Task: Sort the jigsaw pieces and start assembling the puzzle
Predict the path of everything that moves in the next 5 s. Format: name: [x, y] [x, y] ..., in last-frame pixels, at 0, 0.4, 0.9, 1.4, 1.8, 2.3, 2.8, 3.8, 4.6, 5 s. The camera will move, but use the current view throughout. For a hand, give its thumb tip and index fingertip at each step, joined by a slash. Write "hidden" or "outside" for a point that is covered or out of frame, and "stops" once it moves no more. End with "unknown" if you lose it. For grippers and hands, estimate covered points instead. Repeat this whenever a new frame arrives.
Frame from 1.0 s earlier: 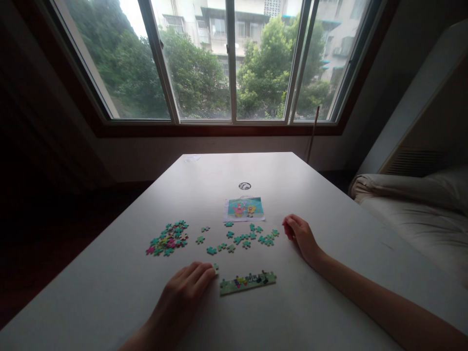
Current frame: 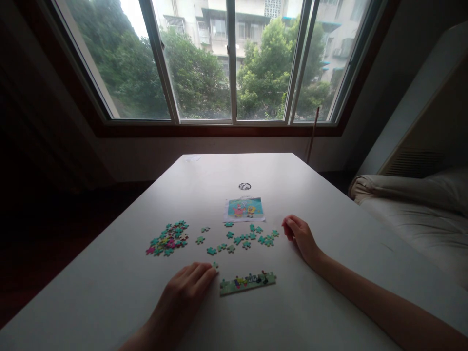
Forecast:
green jigsaw edge piece: [231, 248] [231, 248] [231, 248] [231, 248] [231, 248] [231, 248] [231, 248] [229, 252] [223, 264] [216, 274]
left hand: [211, 279]/[218, 277] [210, 279]/[217, 278] [210, 277]/[217, 277] [208, 277]/[216, 279] [207, 277]/[213, 280] [209, 277]/[214, 279] [209, 277]/[215, 279] [219, 307]/[232, 306] [212, 283]/[220, 272] [211, 284]/[217, 277]
right hand: [286, 220]/[285, 228] [285, 219]/[285, 228] [280, 226]/[279, 235] [247, 244]/[244, 237] [237, 245]/[235, 239] [238, 245]/[236, 240] [239, 246]/[232, 240] [232, 256]/[229, 251] [223, 261]/[228, 258] [217, 276]/[224, 270]

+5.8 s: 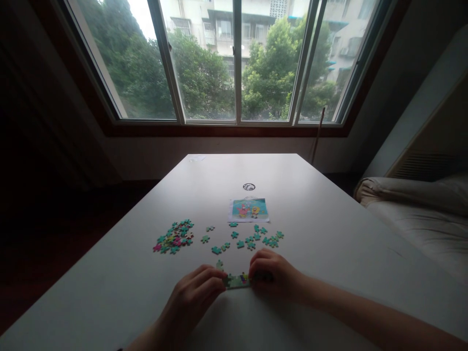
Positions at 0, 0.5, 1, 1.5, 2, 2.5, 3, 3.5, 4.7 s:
green jigsaw edge piece: [226, 279] [223, 278] [221, 276] [226, 289] [223, 278] stops
left hand: [221, 286]/[225, 291] [219, 281]/[219, 284] [218, 284]/[220, 288] [214, 309]/[228, 301] [216, 289]/[224, 291] [216, 281]/[221, 285] [216, 271]/[221, 267] [215, 272]/[223, 266] [207, 268]/[221, 258]

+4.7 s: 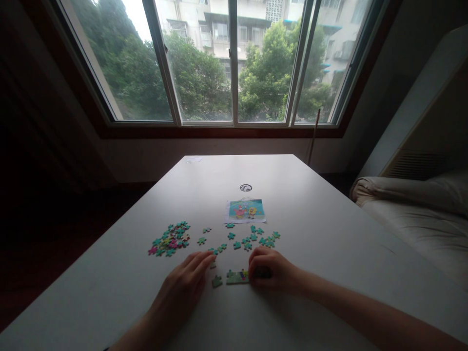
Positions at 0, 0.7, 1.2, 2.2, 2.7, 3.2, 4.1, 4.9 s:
small pale green jigsaw piece: [213, 263] [213, 261] [214, 262] [214, 263] [214, 263] [215, 265] [212, 264] [218, 272]
left hand: [203, 270]/[216, 259] [200, 270]/[209, 268] [204, 270]/[211, 269] [202, 270]/[211, 267] [208, 272]/[214, 271] [207, 269]/[207, 268] [207, 270]/[210, 270] [210, 281]/[217, 278]

